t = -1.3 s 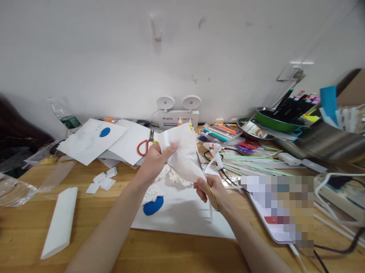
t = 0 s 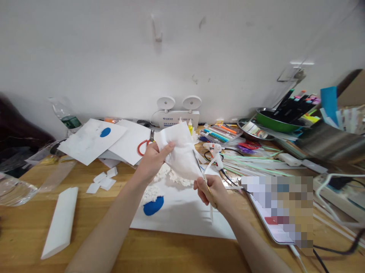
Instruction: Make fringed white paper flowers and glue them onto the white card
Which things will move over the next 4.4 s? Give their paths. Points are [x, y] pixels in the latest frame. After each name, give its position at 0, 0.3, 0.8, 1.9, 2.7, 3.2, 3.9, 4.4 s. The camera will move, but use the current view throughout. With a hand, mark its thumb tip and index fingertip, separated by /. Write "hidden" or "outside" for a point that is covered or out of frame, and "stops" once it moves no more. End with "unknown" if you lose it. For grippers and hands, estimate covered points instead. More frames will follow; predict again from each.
folded white tissue paper: [180, 149] [184, 153] [186, 157] [184, 156] [189, 163] stops
left hand: [175, 143]/[178, 142] [179, 147]/[182, 147] [184, 149]/[186, 150] [183, 148]/[186, 148] [190, 155]/[189, 160] [190, 154]/[189, 158] stops
right hand: [196, 177]/[195, 191] [198, 179]/[196, 190] [199, 177]/[202, 192] [196, 175]/[205, 191] stops

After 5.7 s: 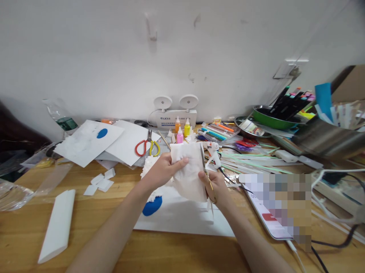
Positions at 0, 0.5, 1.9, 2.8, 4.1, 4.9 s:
folded white tissue paper: [188, 170] [189, 171] [160, 139] [165, 142] [163, 142] [171, 147]
gold-handled scissors: [206, 173] [207, 174] [198, 179] [199, 180] [197, 180] [200, 181]
left hand: [190, 159]/[190, 164] [191, 162]/[191, 167] [154, 133]/[155, 134] [159, 136]/[161, 135] [158, 135]/[159, 135] [167, 139]/[169, 138]
right hand: [197, 171]/[204, 187] [199, 171]/[207, 187] [191, 180]/[191, 189] [189, 180]/[191, 191] [186, 181]/[195, 192] [191, 180]/[194, 193]

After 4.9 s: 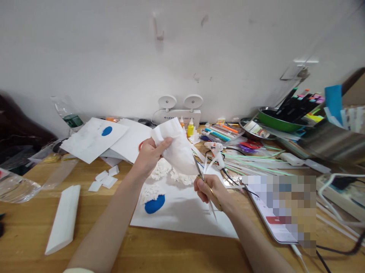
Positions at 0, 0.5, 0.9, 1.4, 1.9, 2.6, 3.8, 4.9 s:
folded white tissue paper: [176, 146] [175, 146] [175, 145] [175, 146] [183, 152] [182, 151] [188, 158] [186, 158]
left hand: [172, 138]/[174, 136] [172, 138]/[173, 137] [171, 138]/[173, 137] [171, 138]/[174, 137] [181, 145]/[182, 143] [180, 144]/[181, 142] [188, 149]/[189, 148] [189, 151]/[187, 153]
right hand: [195, 179]/[197, 193] [195, 178]/[198, 193] [194, 177]/[198, 192] [194, 178]/[199, 193] [198, 177]/[198, 191] [197, 174]/[200, 189] [200, 173]/[203, 187] [199, 173]/[205, 190]

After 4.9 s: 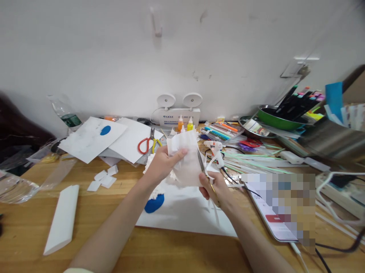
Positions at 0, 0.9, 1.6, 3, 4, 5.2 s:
folded white tissue paper: [185, 157] [190, 163] [189, 162] [192, 166] [192, 166] [166, 142]
gold-handled scissors: [206, 176] [208, 171] [207, 171] [210, 172] [210, 170] [199, 178]
left hand: [188, 150]/[186, 152] [195, 157]/[193, 159] [192, 154]/[192, 159] [197, 157]/[196, 165] [196, 157]/[195, 166] [161, 131]/[162, 131]
right hand: [198, 172]/[205, 190] [199, 170]/[206, 187] [199, 171]/[206, 188] [199, 168]/[203, 182] [201, 167]/[207, 184] [190, 181]/[197, 190]

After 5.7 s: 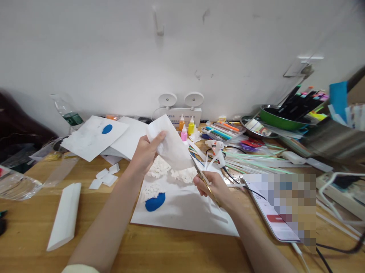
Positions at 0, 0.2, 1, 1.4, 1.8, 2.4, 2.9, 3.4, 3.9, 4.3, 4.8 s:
folded white tissue paper: [171, 143] [170, 143] [169, 141] [169, 141] [171, 143] [176, 148] [178, 149] [177, 148] [176, 148] [183, 152] [185, 155]
left hand: [166, 132]/[167, 131] [165, 132]/[167, 131] [164, 131]/[165, 131] [165, 131]/[165, 130] [167, 132]/[169, 133] [174, 136]/[176, 136] [176, 137]/[178, 138] [175, 137]/[177, 138] [175, 136]/[177, 138] [182, 142]/[184, 139] [185, 144]/[187, 146]

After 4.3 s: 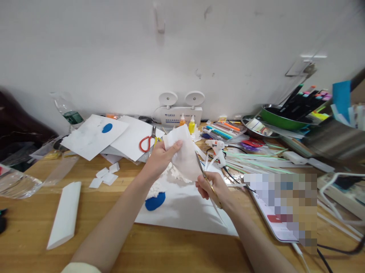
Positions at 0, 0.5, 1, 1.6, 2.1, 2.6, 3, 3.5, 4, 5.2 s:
folded white tissue paper: [183, 152] [185, 154] [184, 153] [184, 154] [190, 159] [191, 159] [190, 159] [189, 159] [192, 164] [194, 167]
gold-handled scissors: [205, 177] [205, 176] [205, 175] [205, 175] [207, 174] [207, 173] [206, 172] [205, 172] [208, 173] [209, 171]
left hand: [182, 141]/[184, 138] [185, 144]/[187, 145] [184, 143]/[186, 143] [184, 143]/[186, 144] [192, 149]/[192, 155] [194, 151]/[196, 156] [193, 150]/[195, 156] [191, 148]/[192, 155] [196, 153]/[196, 159] [198, 154]/[199, 161]
right hand: [196, 175]/[198, 188] [196, 173]/[201, 189] [195, 172]/[201, 186] [194, 172]/[200, 186] [199, 171]/[204, 185] [198, 170]/[205, 184] [197, 169]/[207, 185] [197, 170]/[206, 185] [200, 171]/[205, 185] [199, 169]/[208, 183]

